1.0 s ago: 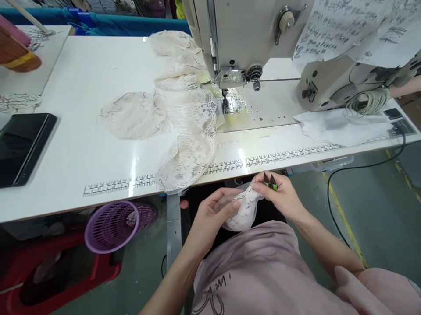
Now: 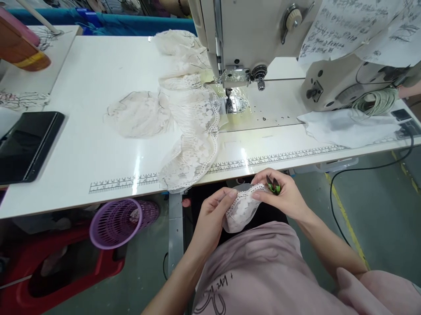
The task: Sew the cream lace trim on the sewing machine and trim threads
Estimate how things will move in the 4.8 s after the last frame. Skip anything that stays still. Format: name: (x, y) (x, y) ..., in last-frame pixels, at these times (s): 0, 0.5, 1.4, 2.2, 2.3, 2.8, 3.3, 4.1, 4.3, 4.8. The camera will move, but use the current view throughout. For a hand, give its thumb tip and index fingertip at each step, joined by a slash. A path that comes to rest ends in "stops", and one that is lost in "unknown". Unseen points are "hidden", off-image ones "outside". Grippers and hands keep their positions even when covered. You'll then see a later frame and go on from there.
small cream lace piece: (242, 207) (241, 209) (244, 203) (245, 211) (247, 212) (249, 203) (250, 200) (247, 197) (245, 196) (243, 198)
green and black thread snips: (274, 186) (274, 184) (278, 175) (266, 203) (274, 191) (274, 186) (277, 186) (272, 197) (280, 188) (268, 191)
left hand: (239, 191)/(239, 202) (236, 190)/(242, 197) (238, 199)/(241, 200) (242, 198)/(251, 197) (242, 198)/(251, 198) (249, 218)/(252, 223) (247, 203)/(257, 201) (238, 200)/(243, 199) stops
right hand: (252, 195)/(254, 186) (253, 193)/(255, 185) (259, 179)/(260, 174) (253, 197)/(246, 197) (254, 194)/(253, 195) (256, 189)/(257, 192) (259, 191)/(262, 196) (262, 198)/(258, 199) (265, 193)/(264, 203) (250, 198)/(249, 197)

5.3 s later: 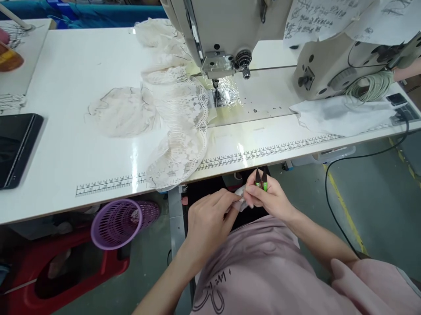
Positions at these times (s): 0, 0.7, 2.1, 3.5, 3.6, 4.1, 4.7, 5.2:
small cream lace piece: (241, 198) (236, 199) (236, 203) (235, 199) (236, 201) (237, 196) (234, 193) (223, 198)
green and black thread snips: (261, 181) (274, 190) (259, 184) (262, 185) (261, 187) (263, 186) (271, 204) (242, 231)
left hand: (236, 200)/(237, 205) (227, 200)/(229, 203) (226, 200)/(225, 204) (228, 197)/(227, 200) (230, 198)/(228, 200) (230, 197)/(228, 199) (215, 200)/(211, 199) (219, 201)/(223, 213)
right hand: (247, 187)/(250, 191) (254, 195)/(255, 203) (242, 187)/(247, 197) (241, 196)/(242, 196) (240, 201)/(239, 199) (240, 191)/(240, 194) (250, 196)/(244, 202) (228, 224)/(223, 219)

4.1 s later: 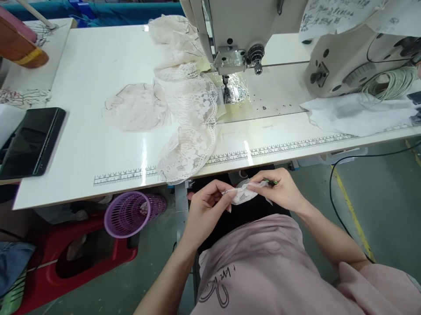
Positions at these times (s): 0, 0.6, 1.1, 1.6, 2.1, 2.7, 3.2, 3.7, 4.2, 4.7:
small cream lace piece: (244, 192) (242, 189) (231, 193) (240, 206) (239, 200) (232, 195) (233, 195) (234, 199) (236, 198) (240, 196)
green and black thread snips: (271, 183) (279, 201) (248, 226) (262, 185) (262, 184) (244, 190) (243, 189) (241, 190) (242, 189) (263, 191)
left hand: (238, 192)/(235, 195) (223, 195)/(219, 194) (227, 196)/(230, 208) (233, 193)/(234, 208) (235, 195)/(232, 208) (230, 193)/(230, 206) (233, 192)/(234, 205) (230, 193)/(231, 206) (231, 192)/(231, 206) (234, 194)/(233, 210)
right hand: (248, 187)/(247, 190) (258, 193)/(252, 198) (235, 218)/(231, 214) (242, 186)/(251, 193) (243, 183)/(251, 190) (247, 196)/(241, 179) (247, 194)/(240, 179) (250, 191)/(240, 182) (251, 190)/(240, 181) (252, 192)/(245, 175)

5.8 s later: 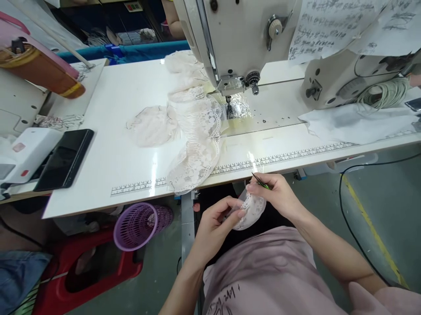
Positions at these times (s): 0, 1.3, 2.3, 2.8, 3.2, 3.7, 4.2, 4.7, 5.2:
small cream lace piece: (250, 208) (234, 219) (239, 225) (250, 222) (245, 228) (245, 225) (246, 225) (248, 225) (249, 225)
green and black thread snips: (262, 182) (277, 186) (300, 194) (307, 204) (265, 204) (265, 203) (264, 203) (268, 204) (269, 202)
left hand: (245, 209)/(246, 213) (234, 222)/(239, 210) (234, 209)/(235, 207) (249, 207)/(250, 202) (250, 208)/(250, 208) (251, 206)/(251, 208) (252, 207)/(251, 208) (254, 207)/(253, 210) (256, 207)/(254, 210)
right hand: (245, 187)/(255, 195) (260, 184)/(264, 194) (280, 195)/(275, 197) (298, 203)/(289, 190) (262, 208)/(257, 188) (262, 206)/(257, 188) (263, 206)/(257, 189) stops

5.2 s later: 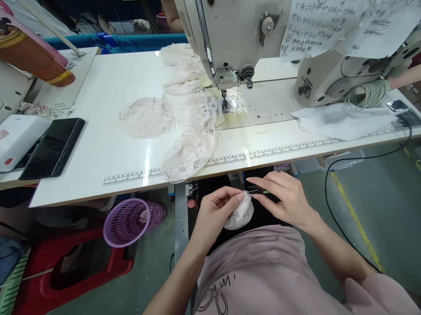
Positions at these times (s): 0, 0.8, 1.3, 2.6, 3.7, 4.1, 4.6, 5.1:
small cream lace piece: (240, 212) (241, 210) (246, 204) (246, 205) (246, 201) (244, 202) (237, 214) (242, 210)
green and black thread snips: (259, 191) (265, 188) (270, 191) (266, 202) (266, 190) (270, 178) (283, 181) (270, 185)
left hand: (247, 195)/(245, 198) (247, 192)/(246, 197) (247, 195)/(250, 198) (246, 192)/(248, 198) (252, 191)/(248, 200) (251, 191)/(246, 200) (247, 203)/(241, 212) (251, 200)/(245, 207)
right hand: (255, 194)/(249, 181) (257, 195)/(251, 180) (250, 193)/(253, 193) (267, 191)/(254, 192) (266, 182)/(256, 184) (254, 182)/(255, 186) (268, 185)/(270, 190) (259, 193)/(260, 198)

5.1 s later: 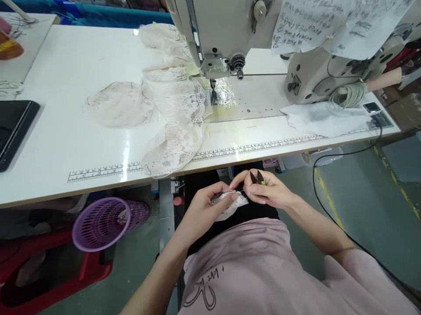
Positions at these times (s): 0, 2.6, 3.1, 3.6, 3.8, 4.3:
small cream lace piece: (230, 205) (240, 187) (245, 194) (249, 197) (252, 198) (246, 202)
green and black thread snips: (259, 179) hidden (280, 171) (274, 175) (275, 175) (280, 175)
left hand: (239, 194)/(234, 202) (245, 196)/(238, 204) (241, 206)/(235, 211) (240, 202)/(249, 192) (253, 199)/(255, 197) (247, 193)/(244, 199)

